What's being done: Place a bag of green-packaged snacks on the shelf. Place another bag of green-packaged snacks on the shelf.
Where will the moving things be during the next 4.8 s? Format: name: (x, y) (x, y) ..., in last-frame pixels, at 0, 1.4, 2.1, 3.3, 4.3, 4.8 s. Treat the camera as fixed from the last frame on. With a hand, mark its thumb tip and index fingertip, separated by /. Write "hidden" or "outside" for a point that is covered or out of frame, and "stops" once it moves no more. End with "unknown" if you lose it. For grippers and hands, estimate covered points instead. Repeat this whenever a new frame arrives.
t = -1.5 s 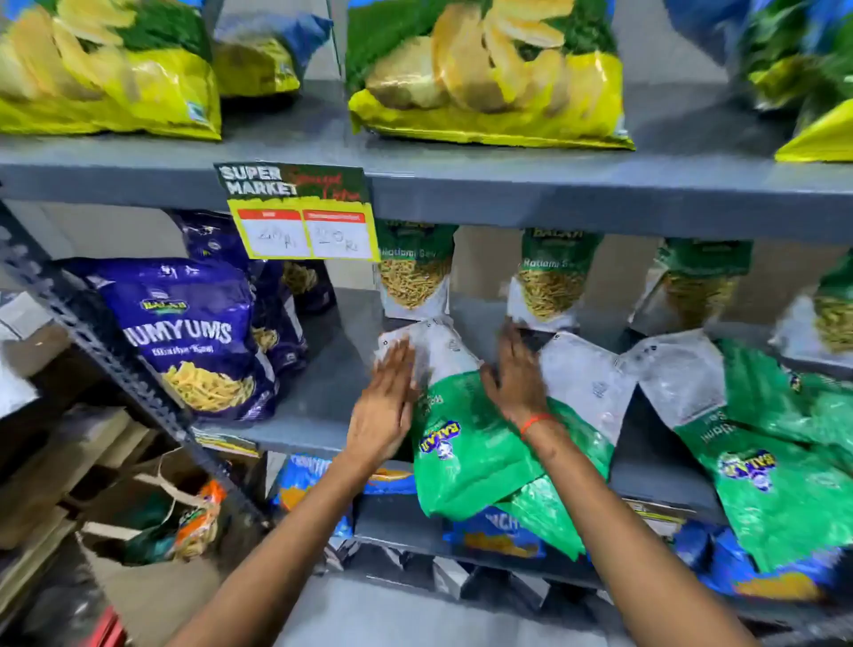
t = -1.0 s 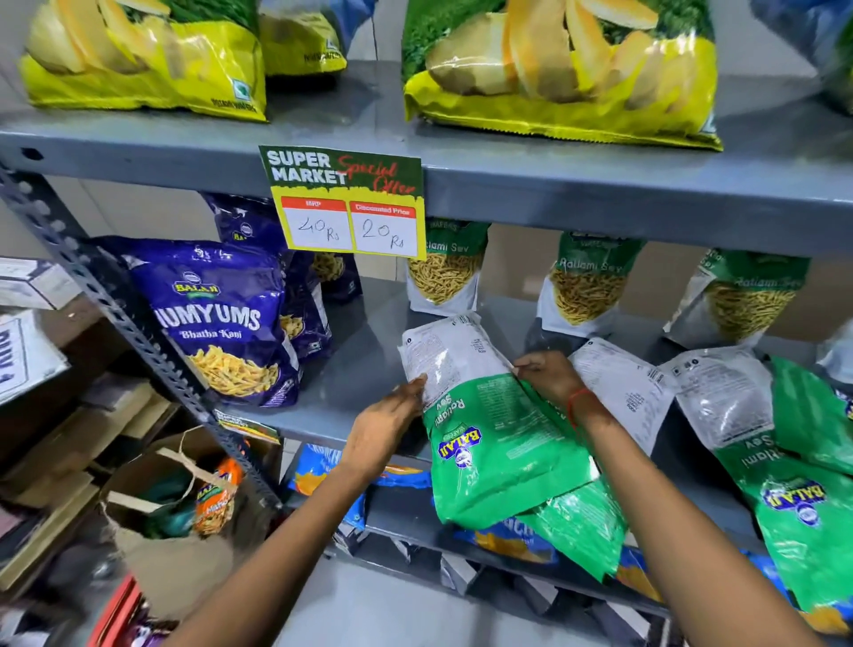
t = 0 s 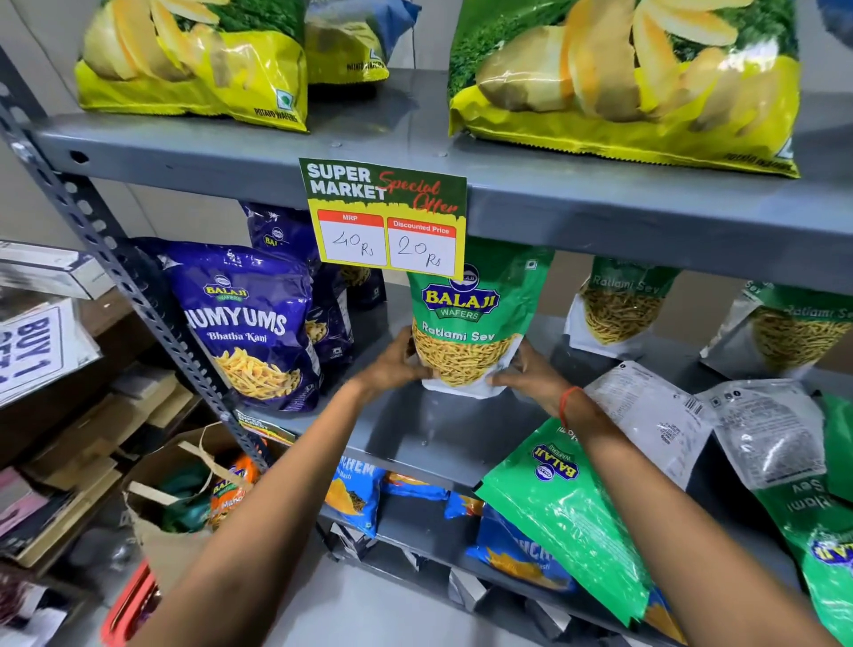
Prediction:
green Balaji Ratlami Sev bag: (469, 317) (425, 334) stops
green Balaji Ratlami Sev bag: (586, 478) (596, 479) (620, 483) (644, 350) (651, 366) (679, 377)
green Balaji Ratlami Sev bag: (796, 491) (796, 491) (796, 491) (796, 491) (796, 491) (831, 533)
left hand: (435, 379)/(424, 335) (527, 424)/(539, 407) (564, 411)/(569, 420) (600, 430)/(576, 379) (634, 471)/(578, 411) (724, 457)/(651, 389)
right hand: (491, 385)/(498, 347) (677, 471)/(650, 427) (715, 443)/(699, 432) (664, 423)/(673, 397) (643, 480)/(658, 440) (758, 458)/(769, 419)

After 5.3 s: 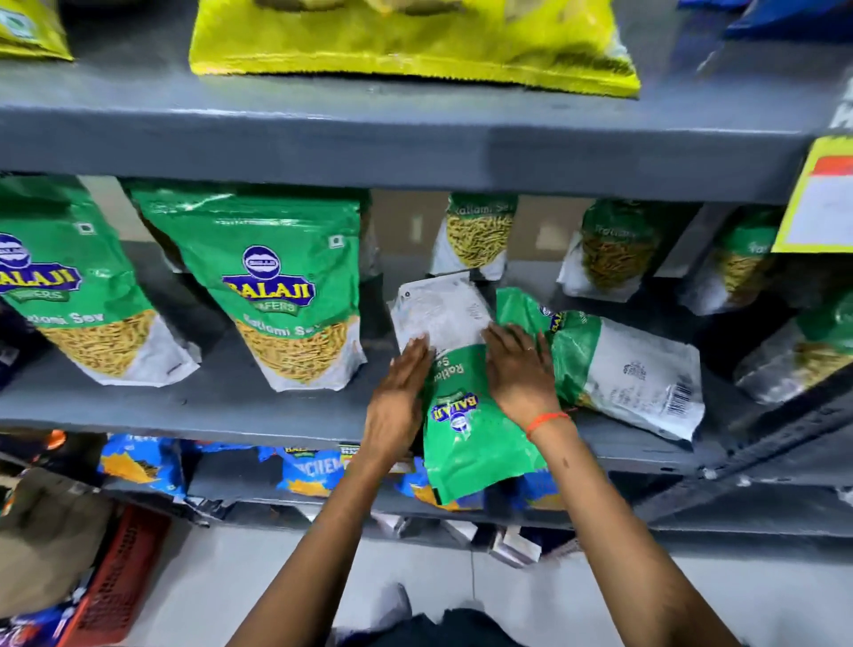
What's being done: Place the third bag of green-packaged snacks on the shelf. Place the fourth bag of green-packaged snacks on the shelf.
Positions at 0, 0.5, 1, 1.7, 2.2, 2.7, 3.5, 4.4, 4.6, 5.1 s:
green Balaji Ratlami Sev bag: (460, 384) (464, 388) (465, 370) (471, 276) (478, 299) (484, 301) (495, 299) stops
green Balaji Ratlami Sev bag: (606, 363) (606, 363) (606, 363) (606, 363) (606, 363) (606, 363) (606, 354) (607, 315) (613, 316) (626, 329)
left hand: (409, 391)/(428, 345) (398, 388)/(425, 348) (440, 353)/(439, 344) (454, 319)/(440, 294) (458, 372)/(436, 330) (469, 379)/(442, 334) (565, 377)/(559, 329) (585, 289)/(604, 281) (603, 307)/(614, 300) (636, 346)/(620, 322)
right hand: (489, 356)/(482, 328) (533, 387)/(529, 380) (533, 374)/(515, 340) (493, 336)/(507, 299) (485, 373)/(515, 336) (495, 378)/(522, 338) (643, 392)/(628, 365) (718, 288)/(727, 275) (708, 303)/(694, 294) (716, 329)/(682, 330)

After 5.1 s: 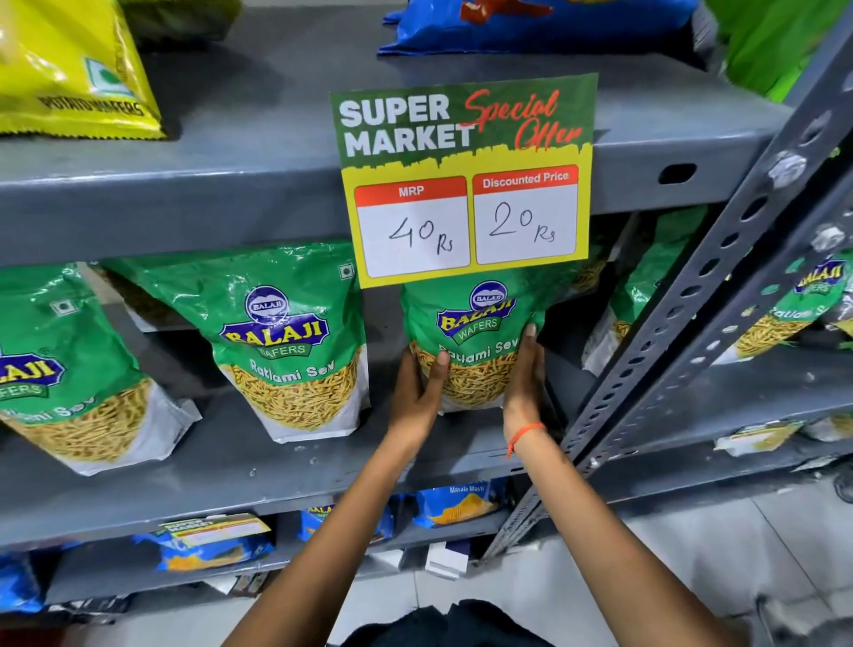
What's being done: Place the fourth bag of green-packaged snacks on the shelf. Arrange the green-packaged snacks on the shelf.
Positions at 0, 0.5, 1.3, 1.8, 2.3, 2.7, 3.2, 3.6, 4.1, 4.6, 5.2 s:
green Balaji Ratlami Sev bag: (64, 374) (64, 374) (64, 374) (64, 374) (64, 374) (64, 374) (64, 374) (89, 356) (10, 370) (40, 367) (40, 367)
green Balaji Ratlami Sev bag: (277, 340) (277, 340) (277, 340) (277, 340) (319, 329) (308, 336) (341, 346) stops
left hand: (452, 358)/(439, 336) (470, 396)/(436, 345) (468, 399)/(437, 357) (406, 395)/(360, 351) (298, 408)/(279, 376) (269, 406)/(239, 368) (58, 394)/outside (11, 418)/(18, 381) outside outside outside
right hand: (526, 328)/(509, 330) (541, 333)/(535, 336) (538, 356)/(527, 354) (468, 357)/(508, 324) (366, 367)/(363, 352) (363, 367)/(371, 354) (130, 370)/(169, 317) (139, 393)/(148, 365) outside/(60, 349) outside outside

